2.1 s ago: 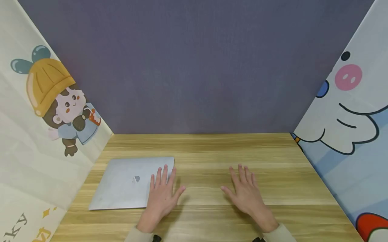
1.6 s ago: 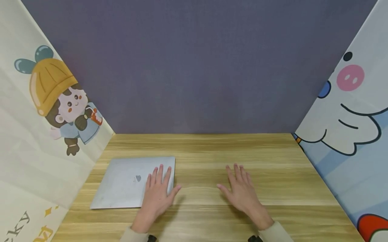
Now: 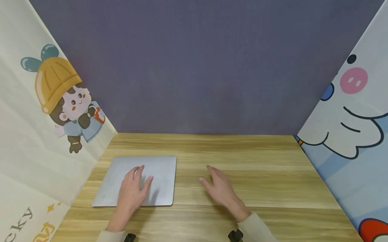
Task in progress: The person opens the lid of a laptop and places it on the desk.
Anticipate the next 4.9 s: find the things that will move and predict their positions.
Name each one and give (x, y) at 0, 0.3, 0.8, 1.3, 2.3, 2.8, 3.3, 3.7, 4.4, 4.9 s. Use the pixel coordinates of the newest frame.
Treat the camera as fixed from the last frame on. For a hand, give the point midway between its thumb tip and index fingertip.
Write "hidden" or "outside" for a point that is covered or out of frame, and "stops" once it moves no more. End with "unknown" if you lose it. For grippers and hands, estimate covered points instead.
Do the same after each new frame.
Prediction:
left hand: (147, 173) (141, 172) (131, 170) (128, 167) (122, 168) (120, 165) (123, 166) stops
right hand: (206, 173) (202, 173) (196, 171) (194, 164) (186, 159) (181, 159) (180, 162) (179, 164) stops

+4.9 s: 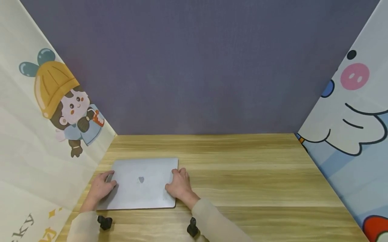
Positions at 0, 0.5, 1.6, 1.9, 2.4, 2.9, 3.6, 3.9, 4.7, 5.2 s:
silver laptop: (140, 183) (145, 182) (155, 181) (158, 181) (164, 181) (170, 182) (177, 181) (180, 181) (189, 181) (196, 182)
left hand: (112, 178) (117, 178) (127, 179) (130, 178) (136, 178) (143, 178) (150, 179) (152, 179) (162, 178) (168, 179)
right hand: (172, 180) (176, 179) (185, 178) (188, 178) (194, 179) (200, 179) (207, 178) (210, 178) (220, 179) (226, 179)

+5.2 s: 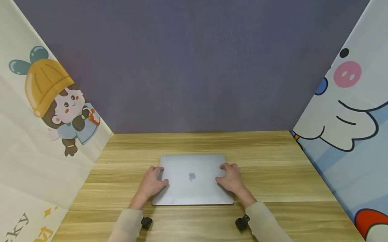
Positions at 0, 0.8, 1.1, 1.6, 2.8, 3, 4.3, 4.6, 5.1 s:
silver laptop: (192, 179) (200, 180) (203, 180) (206, 181) (208, 184) stops
left hand: (165, 177) (173, 177) (175, 178) (178, 178) (180, 182) (180, 182) (180, 191) unknown
right hand: (222, 175) (229, 176) (232, 176) (235, 177) (236, 181) (236, 181) (233, 200) stops

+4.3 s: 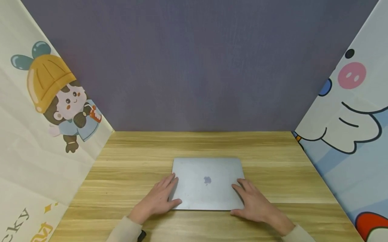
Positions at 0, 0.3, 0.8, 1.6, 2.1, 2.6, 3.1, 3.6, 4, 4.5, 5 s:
right hand: (233, 200) (235, 201) (235, 201) (236, 201) (237, 201) (237, 200) (238, 199) (239, 194) (241, 192) (241, 187) (241, 180)

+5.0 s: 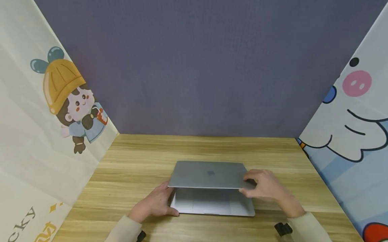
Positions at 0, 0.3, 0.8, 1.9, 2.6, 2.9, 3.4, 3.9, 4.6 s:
silver laptop: (211, 186) (212, 187) (212, 187) (212, 182) (212, 180) (212, 185) (211, 183) (212, 179) (211, 172)
right hand: (244, 188) (244, 180) (245, 171) (236, 153) (226, 147) (226, 141) (218, 150) (216, 148) (215, 130)

